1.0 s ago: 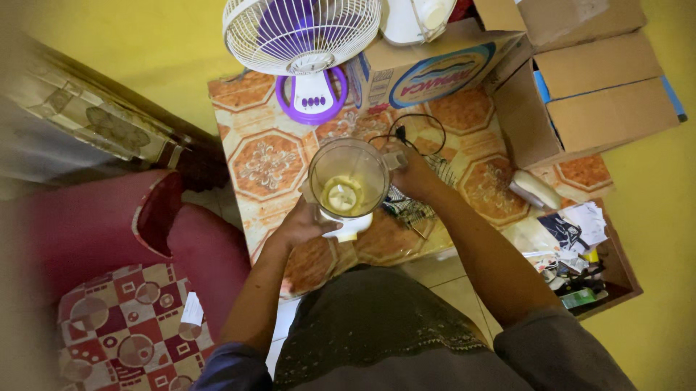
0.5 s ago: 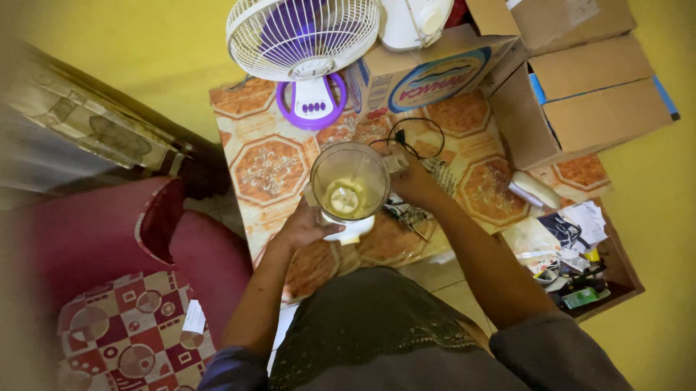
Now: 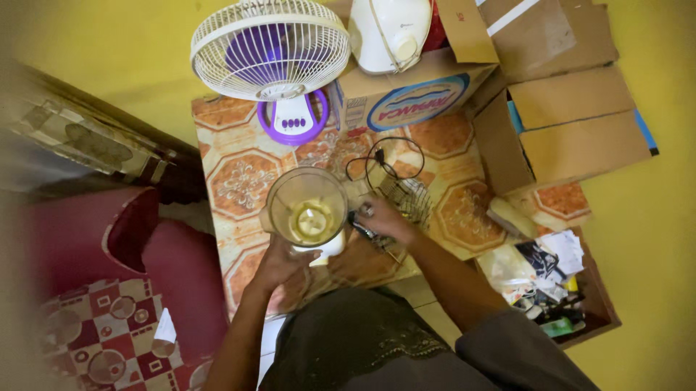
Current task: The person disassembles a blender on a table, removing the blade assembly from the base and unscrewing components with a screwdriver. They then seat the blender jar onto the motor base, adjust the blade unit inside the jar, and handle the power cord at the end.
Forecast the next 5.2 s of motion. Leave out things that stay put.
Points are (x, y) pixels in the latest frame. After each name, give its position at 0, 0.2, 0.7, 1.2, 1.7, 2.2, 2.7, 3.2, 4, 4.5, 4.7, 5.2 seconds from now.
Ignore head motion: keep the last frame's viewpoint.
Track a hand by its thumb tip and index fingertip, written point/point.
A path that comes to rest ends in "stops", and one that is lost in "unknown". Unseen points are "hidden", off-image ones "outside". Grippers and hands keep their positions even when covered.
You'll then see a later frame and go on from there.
checkered cloth: (400, 206) (401, 209) (417, 217) (459, 209) stops
black power cord: (387, 160) (387, 160) (387, 160) (387, 160) (396, 160) (386, 165) (378, 173) (398, 175) (337, 262) (256, 171) (286, 177) (384, 262)
left hand: (318, 251)/(297, 216) (322, 251)/(301, 223) (319, 251)/(294, 227) (319, 246)/(288, 223) (312, 246)/(271, 228) (310, 245)/(273, 229) (308, 247)/(276, 229) (306, 248)/(279, 231) (300, 248)/(303, 243) (281, 225)/(293, 239) (286, 219)/(286, 232) (281, 235)/(283, 240)
right hand: (351, 216)/(356, 208) (349, 230)/(350, 214) (415, 211)/(410, 199) (384, 227)/(375, 203) (359, 189)/(369, 188) (394, 163)/(384, 154) (405, 178)/(377, 160) (405, 256)/(387, 247) (385, 259)/(377, 251) (277, 143)/(280, 138) (321, 126)/(325, 120) (404, 237)/(390, 220)

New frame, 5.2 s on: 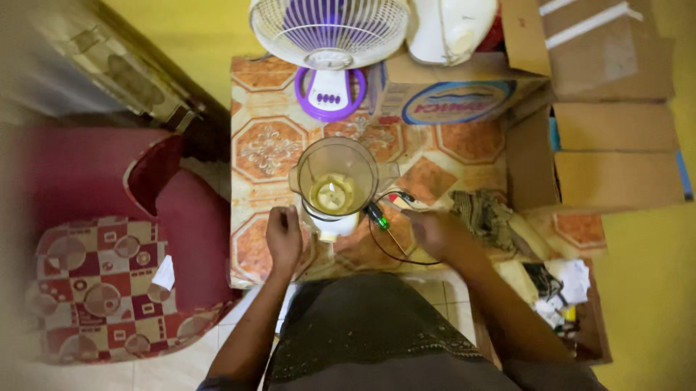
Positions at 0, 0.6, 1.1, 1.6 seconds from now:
black power cord: (394, 254) (367, 258) (401, 215) (311, 159)
left hand: (297, 206)/(297, 212) (349, 245)/(352, 238) (348, 233)/(353, 229) (305, 202)/(312, 216)
right hand: (418, 234)/(407, 214) (385, 287)/(388, 281) (468, 230)/(469, 220) (331, 152)/(321, 137)

